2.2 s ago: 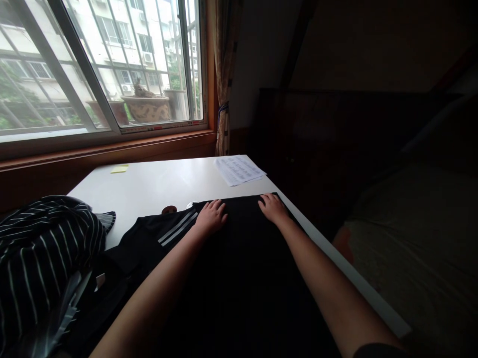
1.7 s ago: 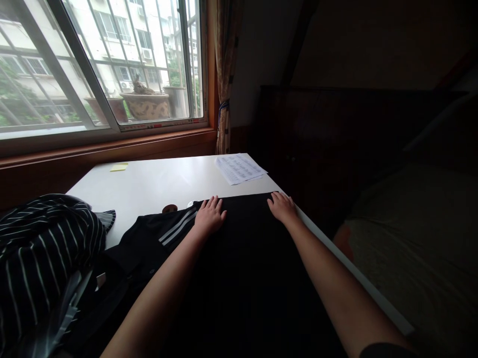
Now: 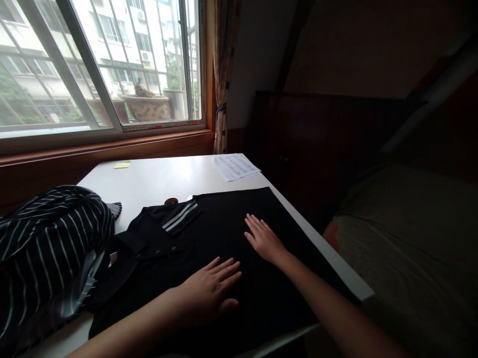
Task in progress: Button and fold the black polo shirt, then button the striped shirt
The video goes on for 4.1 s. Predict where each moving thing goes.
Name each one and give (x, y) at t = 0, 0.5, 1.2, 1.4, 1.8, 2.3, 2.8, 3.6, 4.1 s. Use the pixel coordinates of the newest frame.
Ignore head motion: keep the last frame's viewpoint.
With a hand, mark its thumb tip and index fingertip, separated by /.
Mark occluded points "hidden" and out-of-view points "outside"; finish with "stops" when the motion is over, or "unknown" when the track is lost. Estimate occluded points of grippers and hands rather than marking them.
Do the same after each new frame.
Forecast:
left hand: (236, 307)/(247, 274) (173, 292)/(186, 265) (174, 301)/(184, 270) unknown
right hand: (247, 233)/(245, 219) (279, 228)/(278, 216) (292, 263)/(292, 242) (313, 255)/(314, 238) (246, 266)/(243, 240) (289, 232)/(290, 223) (241, 283)/(240, 252) (246, 274)/(244, 247) (265, 277)/(263, 251)

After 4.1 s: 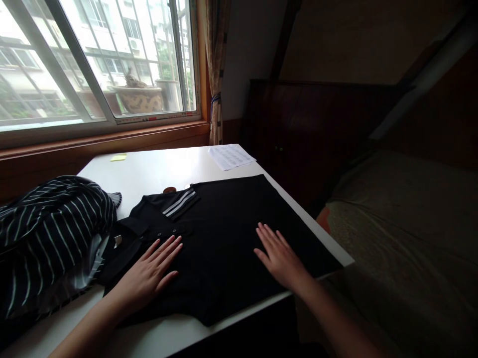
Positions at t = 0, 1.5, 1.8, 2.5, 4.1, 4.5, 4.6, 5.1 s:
black polo shirt: (217, 240) (217, 240) (217, 240) (217, 240) (219, 243) (219, 247) (219, 252) (216, 247)
right hand: (258, 251)/(257, 229) (311, 239)/(320, 240) (318, 242)/(324, 243) (342, 244)/(334, 239) (344, 236)/(342, 231) (356, 235)/(350, 233) (361, 235)/(355, 232) (345, 196)/(346, 195)

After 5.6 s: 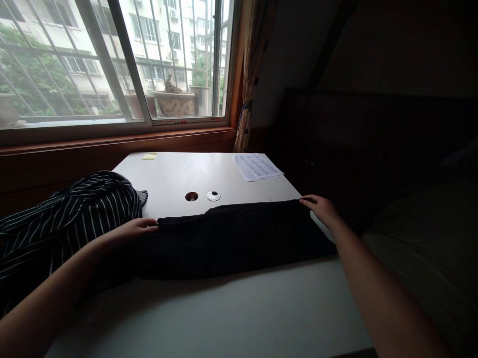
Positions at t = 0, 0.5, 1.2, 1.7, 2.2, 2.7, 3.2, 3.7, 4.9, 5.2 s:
black polo shirt: (228, 242) (224, 240) (221, 240) (222, 240) (223, 241) (224, 240) (224, 240) (224, 240) (224, 243) (219, 257)
left hand: (160, 228)/(161, 229) (162, 224)/(163, 226) (165, 220)/(163, 223) (141, 236)/(140, 220) unknown
right hand: (302, 200)/(302, 199) (247, 200)/(243, 196) (209, 213)/(211, 212) (210, 213)/(210, 207) (211, 212)/(210, 205) (162, 264)/(153, 245) (167, 257)/(165, 236) (205, 226)/(203, 211) (274, 214)/(275, 211) (275, 223)/(274, 218)

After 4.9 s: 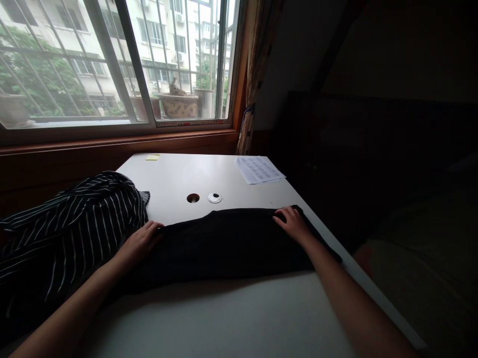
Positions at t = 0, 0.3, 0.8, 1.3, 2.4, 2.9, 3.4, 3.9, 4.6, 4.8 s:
black polo shirt: (224, 246) (218, 260) (214, 278) (215, 276) (216, 273) (215, 272) (214, 272) stops
left hand: (163, 234)/(165, 228) (148, 252)/(154, 241) (134, 263)/(147, 247) (204, 236)/(206, 231) (204, 229)/(201, 230) (203, 230)/(203, 229) (205, 232)/(209, 225) (218, 304)/(231, 272) (231, 268)/(234, 243) (226, 254)/(227, 232)
right hand: (276, 217)/(276, 214) (276, 227)/(275, 221) (280, 233)/(275, 221) (294, 222)/(294, 221) (290, 214)/(291, 215) (289, 217)/(292, 211) (291, 221)/(294, 210) (312, 249)/(312, 235) (269, 244)/(264, 228) (240, 249)/(237, 228)

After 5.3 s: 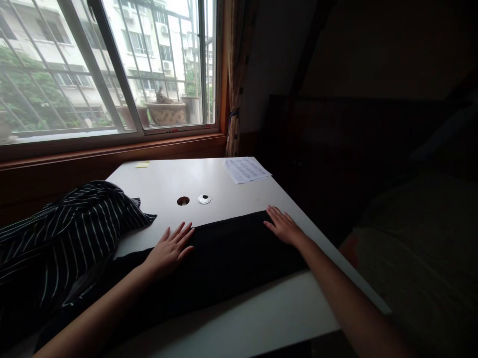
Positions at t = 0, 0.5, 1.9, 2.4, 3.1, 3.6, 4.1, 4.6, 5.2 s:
left hand: (192, 248)/(196, 229) (196, 299)/(205, 266) (167, 250)/(168, 231) (160, 250)/(161, 233) (160, 250)/(163, 234) (160, 250)/(162, 235) (192, 268)/(199, 244) (188, 268)/(192, 243) (188, 268)/(192, 243)
right hand: (266, 221)/(264, 208) (222, 250)/(221, 228) (212, 245)/(211, 225) (260, 213)/(261, 204) (272, 208)/(273, 208) (274, 207)/(274, 208) (226, 237)/(223, 222) (253, 227)/(254, 212) (269, 216)/(272, 204)

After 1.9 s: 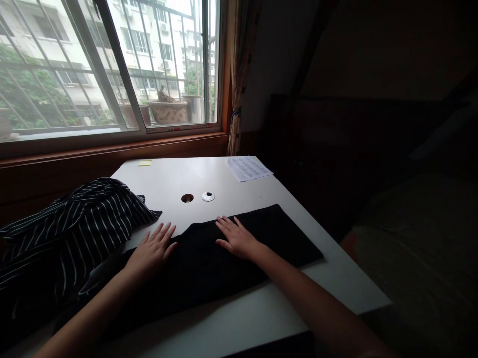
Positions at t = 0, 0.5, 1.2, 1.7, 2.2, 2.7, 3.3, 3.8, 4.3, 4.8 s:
left hand: (174, 245)/(174, 227) (167, 245)/(167, 229) (167, 245)/(169, 230) (167, 245)/(169, 231) (200, 262)/(206, 239) (195, 262)/(199, 238) (196, 262)/(199, 238) unknown
right hand: (219, 240)/(216, 221) (264, 210)/(264, 202) (275, 205)/(276, 206) (278, 204)/(277, 205) (231, 233)/(228, 219) (257, 223)/(258, 209) (273, 213)/(275, 201) (275, 213)/(272, 209) (275, 214)/(272, 206) (283, 217)/(281, 209)

